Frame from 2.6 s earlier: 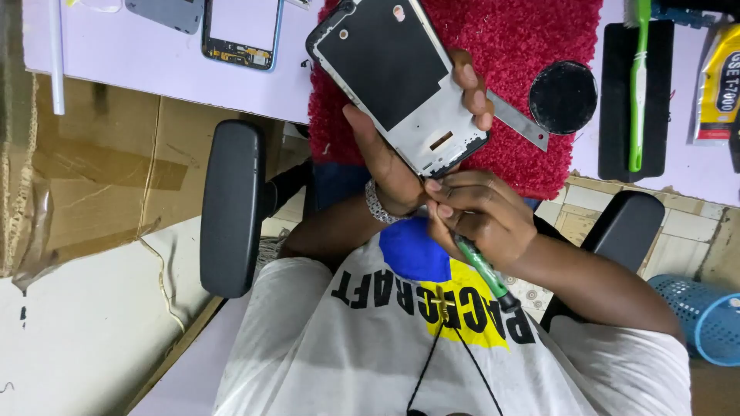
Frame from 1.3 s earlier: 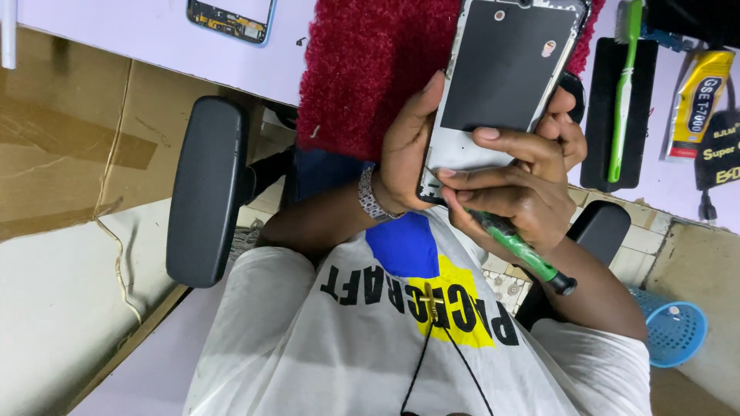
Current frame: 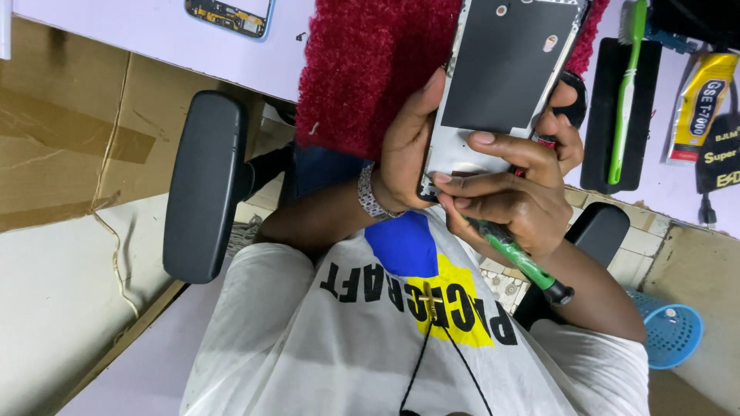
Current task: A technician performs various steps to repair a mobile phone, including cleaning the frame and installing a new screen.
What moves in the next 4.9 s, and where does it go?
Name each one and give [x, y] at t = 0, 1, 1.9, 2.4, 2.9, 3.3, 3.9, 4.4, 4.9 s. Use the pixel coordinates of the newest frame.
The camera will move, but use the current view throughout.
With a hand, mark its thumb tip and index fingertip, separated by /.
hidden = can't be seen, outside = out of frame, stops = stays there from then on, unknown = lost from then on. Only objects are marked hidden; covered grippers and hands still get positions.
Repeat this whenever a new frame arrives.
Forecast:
silver and black phone midframe: [499, 98] [493, 92] [486, 86] [492, 93] [372, 132] [354, 242] [485, 230] [495, 233] [482, 220]
green screwdriver with black cap: [509, 248] [502, 259] [514, 254] [539, 252] [632, 229] [530, 224] [570, 180] [629, 274] [571, 277]
left hand: [441, 71]/[566, 100] [434, 69]/[561, 98] [429, 61]/[550, 75] [438, 71]/[541, 76] [301, 219]/[352, 56] [351, 340]/[255, 211] [488, 195]/[518, 95] [504, 204]/[511, 158] [482, 190]/[491, 142]
right hand: [440, 189]/[469, 200] [437, 198]/[454, 200] [452, 205]/[454, 196] [460, 195]/[479, 214] [582, 216]/[547, 174] [466, 212]/[469, 205] [529, 172]/[522, 177] [586, 223]/[591, 206] [538, 217]/[546, 215]

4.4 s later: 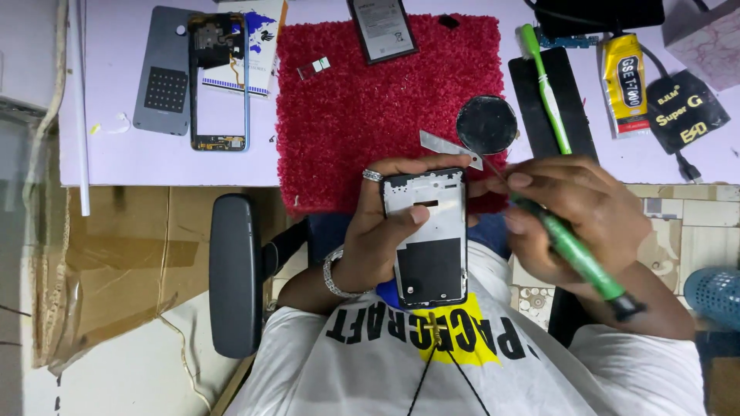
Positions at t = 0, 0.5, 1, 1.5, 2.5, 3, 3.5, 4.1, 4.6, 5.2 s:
silver and black phone midframe: [428, 238] [412, 230] [417, 227] [423, 227] [413, 217] stops
green screwdriver with black cap: [564, 243] [506, 258] [498, 251] [482, 245] [491, 216] [485, 231] [489, 231] [486, 214] [482, 237] [484, 225]
left hand: [425, 213]/[422, 176] [404, 207]/[397, 170] [407, 204]/[398, 166] [418, 197]/[415, 157] [372, 136]/[422, 137] [375, 135]/[425, 144] [377, 137]/[425, 145] [387, 140]/[431, 145] [380, 137]/[421, 146] [387, 139]/[428, 146]
right hand: [509, 209]/[515, 194] [461, 216]/[469, 212] [452, 204]/[467, 206] [442, 207]/[453, 200] [440, 197]/[444, 185] [420, 227]/[427, 217] [418, 222]/[427, 220] [426, 199]/[433, 194] [420, 218]/[422, 217] [417, 213]/[428, 214]

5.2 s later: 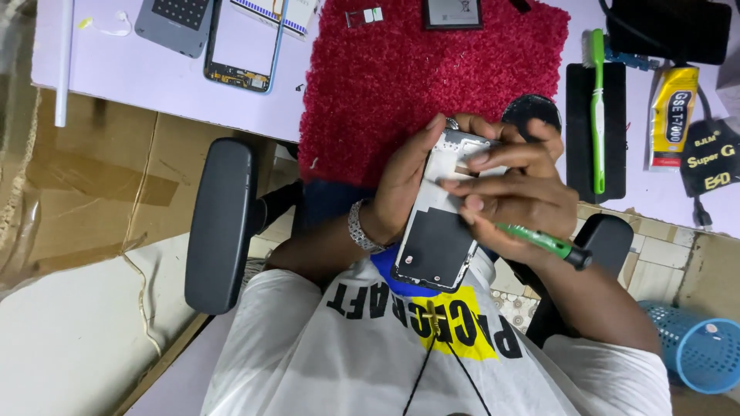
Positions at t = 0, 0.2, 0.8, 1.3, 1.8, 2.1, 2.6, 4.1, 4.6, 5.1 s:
silver and black phone midframe: [447, 210] [450, 214] [447, 214] [447, 211] [452, 204] [454, 209] [444, 162] [445, 90] stops
green screwdriver with black cap: [526, 233] [527, 228] [524, 237] [524, 240] [520, 244] [527, 245] [553, 226] [498, 209] [497, 211] [509, 206]
left hand: [440, 120]/[487, 137] [443, 123]/[491, 141] [442, 124]/[485, 142] [444, 121]/[489, 140] [439, 115]/[489, 134] [450, 117]/[498, 143] [344, 141]/[382, 84] [407, 141]/[411, 118] [407, 136]/[412, 112] [403, 145]/[407, 124]
right hand: [454, 206]/[468, 210] [462, 195]/[474, 200] [452, 204]/[468, 213] [453, 200]/[469, 209] [454, 198]/[470, 214] [456, 207]/[469, 218] [506, 227]/[530, 137] [451, 177]/[464, 181] [449, 181]/[460, 186] [461, 176]/[474, 185]

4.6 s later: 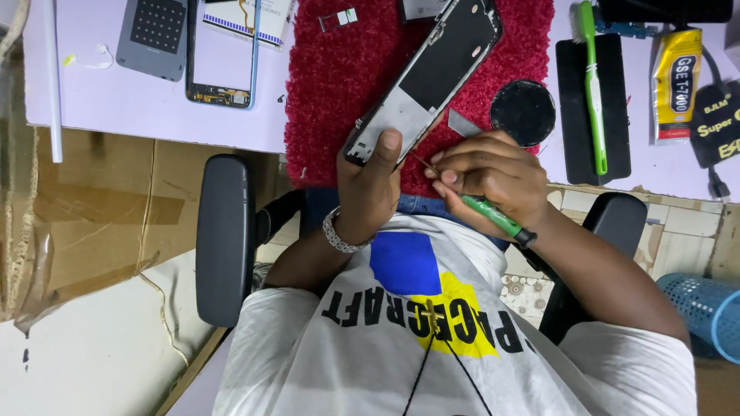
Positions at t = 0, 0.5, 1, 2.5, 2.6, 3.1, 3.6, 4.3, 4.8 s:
silver and black phone midframe: [423, 87] [430, 83] [426, 87] [426, 90] [426, 88] [383, 76] [399, 118] [315, 136] [313, 178]
green screwdriver with black cap: [483, 208] [497, 201] [509, 193] [463, 229] [478, 224] [522, 120] [481, 107] stops
green and white toothbrush: [593, 89] [593, 89] [593, 89] [593, 89] [593, 89] [593, 89] [593, 89] [478, 154] [454, 174]
left hand: [389, 137]/[392, 112] [389, 146]/[391, 124] [390, 142]/[390, 113] [383, 132]/[394, 106] [385, 132]/[394, 107] [303, 138]/[425, 108] [323, 140]/[400, 73] [299, 163]/[278, 65] [323, 201]/[293, 87]
right hand: [432, 181]/[444, 186] [445, 175]/[460, 182] [453, 165]/[468, 171] [414, 200]/[434, 212] [433, 184]/[448, 196] [476, 144]/[525, 149] [456, 194]/[472, 113] [528, 191]/[483, 151] [472, 192]/[444, 177]

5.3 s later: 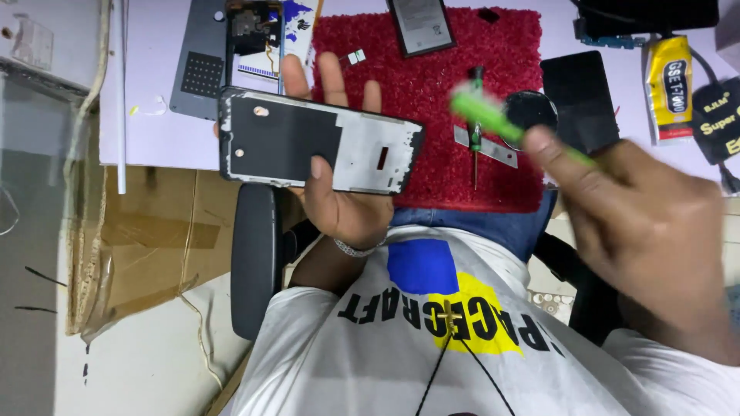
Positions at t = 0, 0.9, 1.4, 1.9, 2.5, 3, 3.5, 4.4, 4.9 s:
silver and black phone midframe: [320, 143] [405, 169] [417, 175] [444, 183] [388, 168] [425, 200] [430, 196] [435, 192] [436, 192]
green screwdriver with black cap: [475, 125] [475, 125] [475, 125] [475, 125] [475, 125] [501, 81] [570, 118] [559, 117] [567, 111]
green and white toothbrush: [543, 141] [507, 178] [573, 219] [541, 189] [607, 101] [626, 65] stops
left hand: [319, 158]/[275, 82] [415, 194]/[338, 132] [431, 200]/[362, 128] [453, 207]/[394, 132] [323, 145]/[368, 78] [383, 139]/[446, 118] [391, 137]/[454, 122] [398, 139]/[456, 123] [402, 143]/[463, 128]
right hand: [573, 172]/[538, 134] [534, 204]/[480, 172] [626, 248]/[565, 205] [596, 226]/[538, 179] [621, 108]/[618, 95] [506, 113]/[517, 118] [502, 130]/[513, 120] [478, 140]/[494, 127] [487, 132]/[501, 120]

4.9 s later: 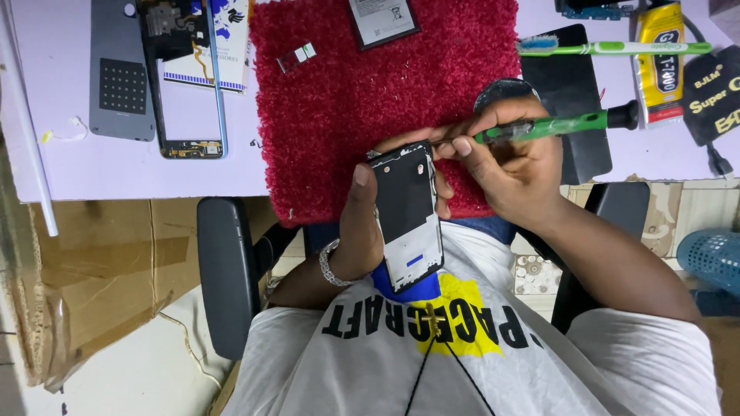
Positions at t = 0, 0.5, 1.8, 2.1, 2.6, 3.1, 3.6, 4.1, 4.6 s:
green screwdriver with black cap: [549, 127] [543, 151] [529, 184] [530, 188] [531, 196] [509, 217] [510, 224] [516, 224] [520, 213]
left hand: [361, 169]/[431, 136] [352, 169]/[433, 135] [356, 173]/[427, 140] [360, 172]/[431, 140] [359, 176]/[427, 144] [353, 177]/[425, 146] [354, 174]/[436, 152] [355, 174]/[431, 147] [352, 172]/[441, 170]
right hand: [459, 142]/[474, 129] [458, 155]/[475, 143] [450, 164]/[446, 160] [447, 169]/[448, 181] [446, 176]/[447, 170] [441, 188]/[455, 183] [437, 187]/[442, 178] [445, 180]/[446, 175] [438, 174]/[449, 175]

